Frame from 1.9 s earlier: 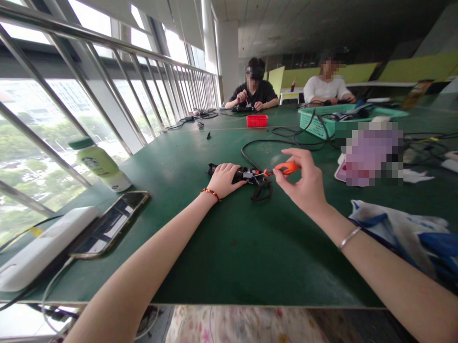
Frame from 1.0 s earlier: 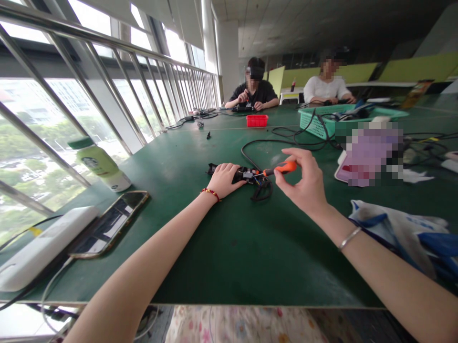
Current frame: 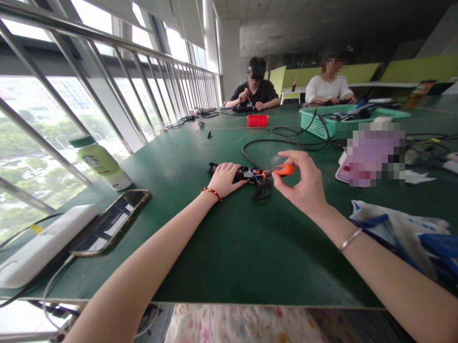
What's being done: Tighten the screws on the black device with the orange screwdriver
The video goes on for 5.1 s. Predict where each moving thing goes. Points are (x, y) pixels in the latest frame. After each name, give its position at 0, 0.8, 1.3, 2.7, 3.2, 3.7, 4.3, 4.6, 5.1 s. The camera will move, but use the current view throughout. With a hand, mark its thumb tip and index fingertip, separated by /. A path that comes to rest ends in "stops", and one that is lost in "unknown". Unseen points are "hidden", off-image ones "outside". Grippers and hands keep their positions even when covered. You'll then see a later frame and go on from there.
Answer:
left hand: (246, 181)/(242, 169) (246, 181)/(242, 169) (246, 181)/(242, 169) (246, 181)/(241, 169) (246, 181)/(242, 169) (246, 181)/(242, 169) (245, 182)/(243, 169) (237, 179)/(243, 171) (241, 176)/(242, 167)

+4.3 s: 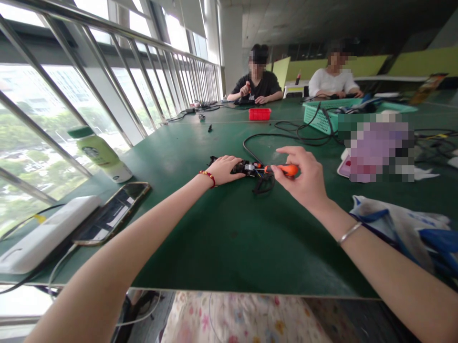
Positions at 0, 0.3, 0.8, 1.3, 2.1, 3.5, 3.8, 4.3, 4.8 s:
orange screwdriver: (283, 171) (279, 161) (283, 169) (285, 170) (284, 157) (282, 157) (283, 162) (283, 157) (283, 157)
right hand: (275, 168)/(276, 155) (278, 168)/(279, 149) (275, 167)/(277, 155) (276, 166)/(277, 161) (284, 164)/(283, 140) (282, 165)/(282, 143) (280, 164)/(279, 149) (282, 164)/(281, 144) (283, 165)/(284, 140)

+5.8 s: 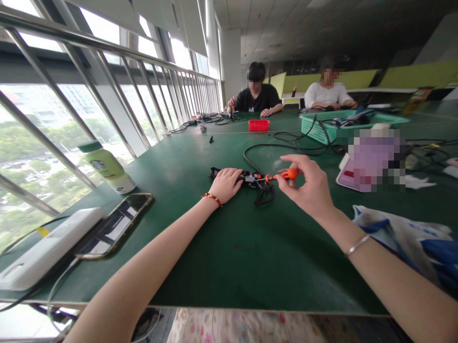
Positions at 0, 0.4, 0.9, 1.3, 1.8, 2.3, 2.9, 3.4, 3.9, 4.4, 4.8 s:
right hand: (280, 176)/(280, 163) (282, 176)/(282, 159) (279, 176)/(280, 168) (278, 177)/(278, 171) (279, 178)/(277, 169) (282, 177)/(280, 159) (279, 177)/(277, 172) (280, 177)/(278, 161) (279, 178)/(276, 167) (278, 179)/(276, 174) (277, 178)/(277, 173)

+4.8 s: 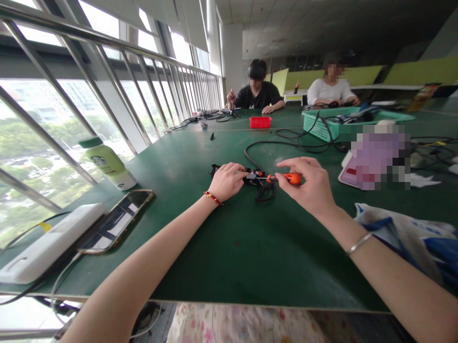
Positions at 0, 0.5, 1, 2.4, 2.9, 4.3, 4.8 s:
left hand: (241, 178)/(248, 175) (239, 175)/(245, 168) (238, 178)/(239, 167) (236, 181)/(240, 165) (235, 180)/(239, 164) (235, 179)/(239, 169) (235, 179)/(239, 169)

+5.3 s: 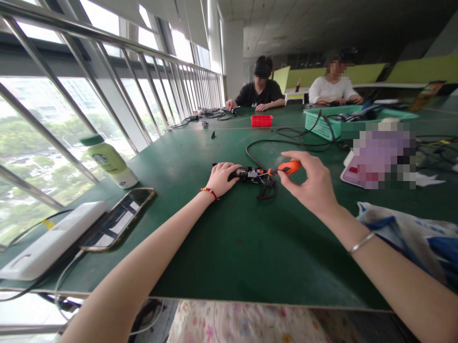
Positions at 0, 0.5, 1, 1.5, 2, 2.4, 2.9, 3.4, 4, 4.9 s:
orange screwdriver: (285, 169) (287, 177) (285, 168) (285, 171) (287, 176) (287, 175) (290, 178) (285, 171) (286, 175) (288, 176)
right hand: (282, 173)/(279, 158) (280, 176)/(278, 171) (284, 173)/(279, 159) (281, 174)/(278, 164) (279, 175)/(279, 164) (280, 174)/(282, 159) (281, 173)/(281, 162) (282, 176)/(279, 157) (280, 174)/(281, 162) (280, 174)/(281, 163)

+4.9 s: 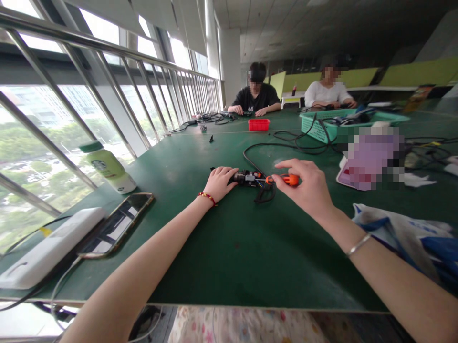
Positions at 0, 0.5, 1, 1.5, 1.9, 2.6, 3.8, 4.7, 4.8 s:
orange screwdriver: (283, 180) (282, 179) (283, 173) (271, 194) (264, 200) (264, 201) (261, 204) (256, 208) (254, 209)
black corded device: (240, 177) (240, 177) (241, 178) (233, 178) (194, 173) (174, 170) (253, 172) stops
left hand: (236, 182)/(239, 170) (235, 183)/(238, 168) (241, 184)/(240, 174) (236, 183)/(231, 173) (204, 176)/(193, 173) (176, 170)/(173, 163) (244, 162)/(244, 160) (238, 204)/(247, 194) (231, 201)/(245, 194)
right hand: (275, 177)/(275, 167) (276, 177)/(276, 169) (280, 176)/(278, 162) (262, 201)/(262, 197) (261, 210)/(254, 203) (262, 210)/(255, 204) (258, 213)/(252, 205) (254, 216)/(251, 213) (252, 215)/(250, 212)

